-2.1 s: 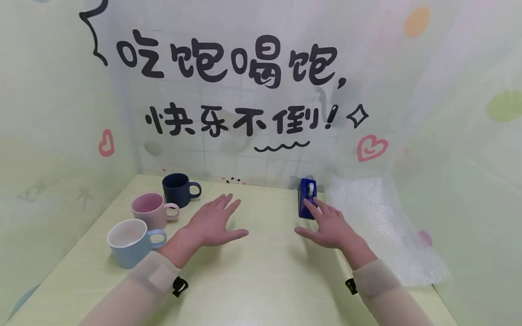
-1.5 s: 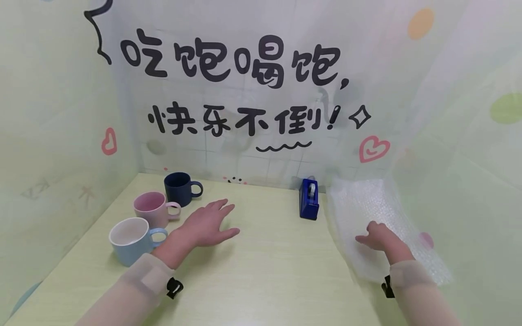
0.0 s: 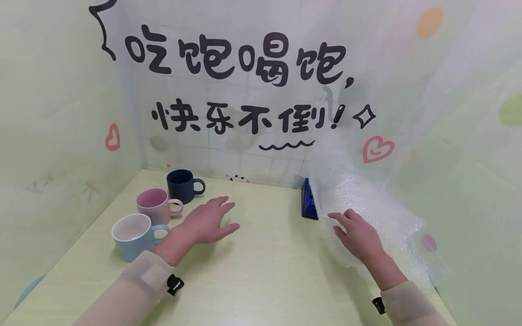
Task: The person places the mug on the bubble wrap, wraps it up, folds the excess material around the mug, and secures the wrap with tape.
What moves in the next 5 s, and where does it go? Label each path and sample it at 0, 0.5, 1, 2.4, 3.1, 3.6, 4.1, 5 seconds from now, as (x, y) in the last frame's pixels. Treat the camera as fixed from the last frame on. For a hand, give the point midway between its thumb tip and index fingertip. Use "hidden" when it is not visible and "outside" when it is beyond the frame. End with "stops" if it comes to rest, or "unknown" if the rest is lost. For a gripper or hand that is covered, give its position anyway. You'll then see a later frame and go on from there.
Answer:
light blue mug: (134, 238) (134, 238) (134, 238) (134, 238) (134, 238) (136, 238) (136, 237) (150, 215)
bubble wrap sheet: (359, 206) (293, 220) (262, 237) (264, 246) stops
left hand: (228, 213) (224, 191) (227, 236) (223, 239) (153, 201) (131, 224) (131, 230) (147, 210)
right hand: (324, 223) (292, 245) (280, 255) (291, 250) (291, 250) unknown

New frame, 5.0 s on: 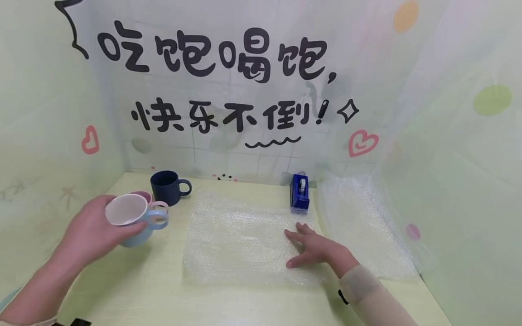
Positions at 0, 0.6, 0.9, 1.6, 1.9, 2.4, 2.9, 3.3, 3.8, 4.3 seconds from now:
light blue mug: (130, 219) (206, 196) (236, 202) (264, 220) stops
bubble wrap sheet: (250, 242) (250, 242) (250, 242) (250, 242) (250, 242) (250, 242) (250, 242) (250, 242) (250, 251) (245, 252)
left hand: (129, 214) (203, 193) (232, 197) (259, 215) (259, 217) (258, 222) stops

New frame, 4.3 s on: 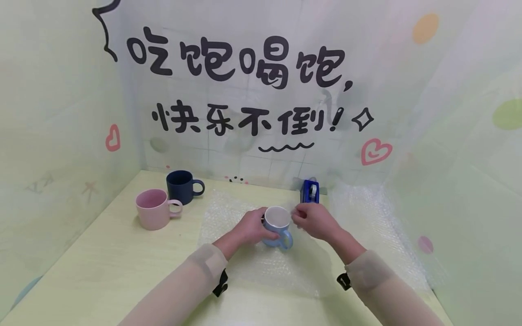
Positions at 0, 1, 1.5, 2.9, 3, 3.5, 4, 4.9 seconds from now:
bubble wrap sheet: (263, 253) (261, 252) (256, 249) (268, 253) (268, 252) (271, 254) stops
left hand: (269, 225) (266, 226) (218, 189) (265, 216) (263, 218) (264, 224) (257, 223) (262, 223)
right hand: (288, 220) (282, 223) (281, 223) (285, 225) (285, 223) (282, 222) (281, 221) (274, 217)

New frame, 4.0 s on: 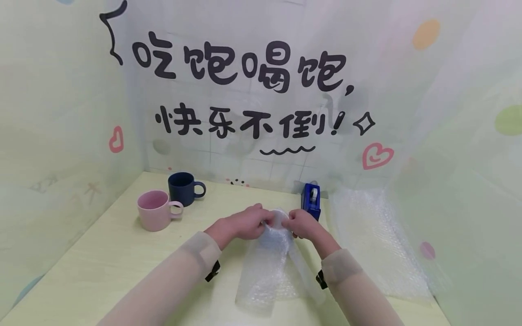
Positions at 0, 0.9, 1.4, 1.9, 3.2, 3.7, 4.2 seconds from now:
bubble wrap sheet: (271, 258) (274, 258) (275, 260) (275, 259) (266, 236) stops

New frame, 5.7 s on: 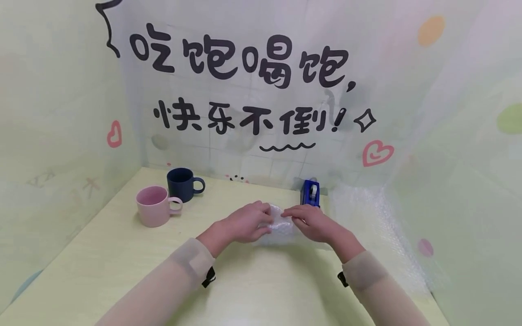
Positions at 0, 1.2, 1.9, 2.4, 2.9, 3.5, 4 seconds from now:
light blue mug: (277, 226) (267, 231) stops
bubble wrap sheet: (277, 229) (267, 243) (267, 237) (267, 233) stops
left hand: (263, 228) (258, 222) stops
right hand: (279, 218) (269, 227) (259, 266) (265, 223) (268, 216) (270, 218) (265, 229)

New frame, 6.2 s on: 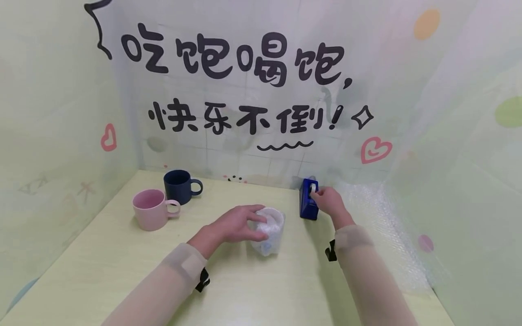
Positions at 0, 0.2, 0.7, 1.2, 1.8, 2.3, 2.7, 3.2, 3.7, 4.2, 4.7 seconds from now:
right hand: (308, 198) (307, 200) (307, 195) (307, 193) (304, 203) (310, 207) (310, 213) (300, 235) (302, 243) (302, 234) (304, 216)

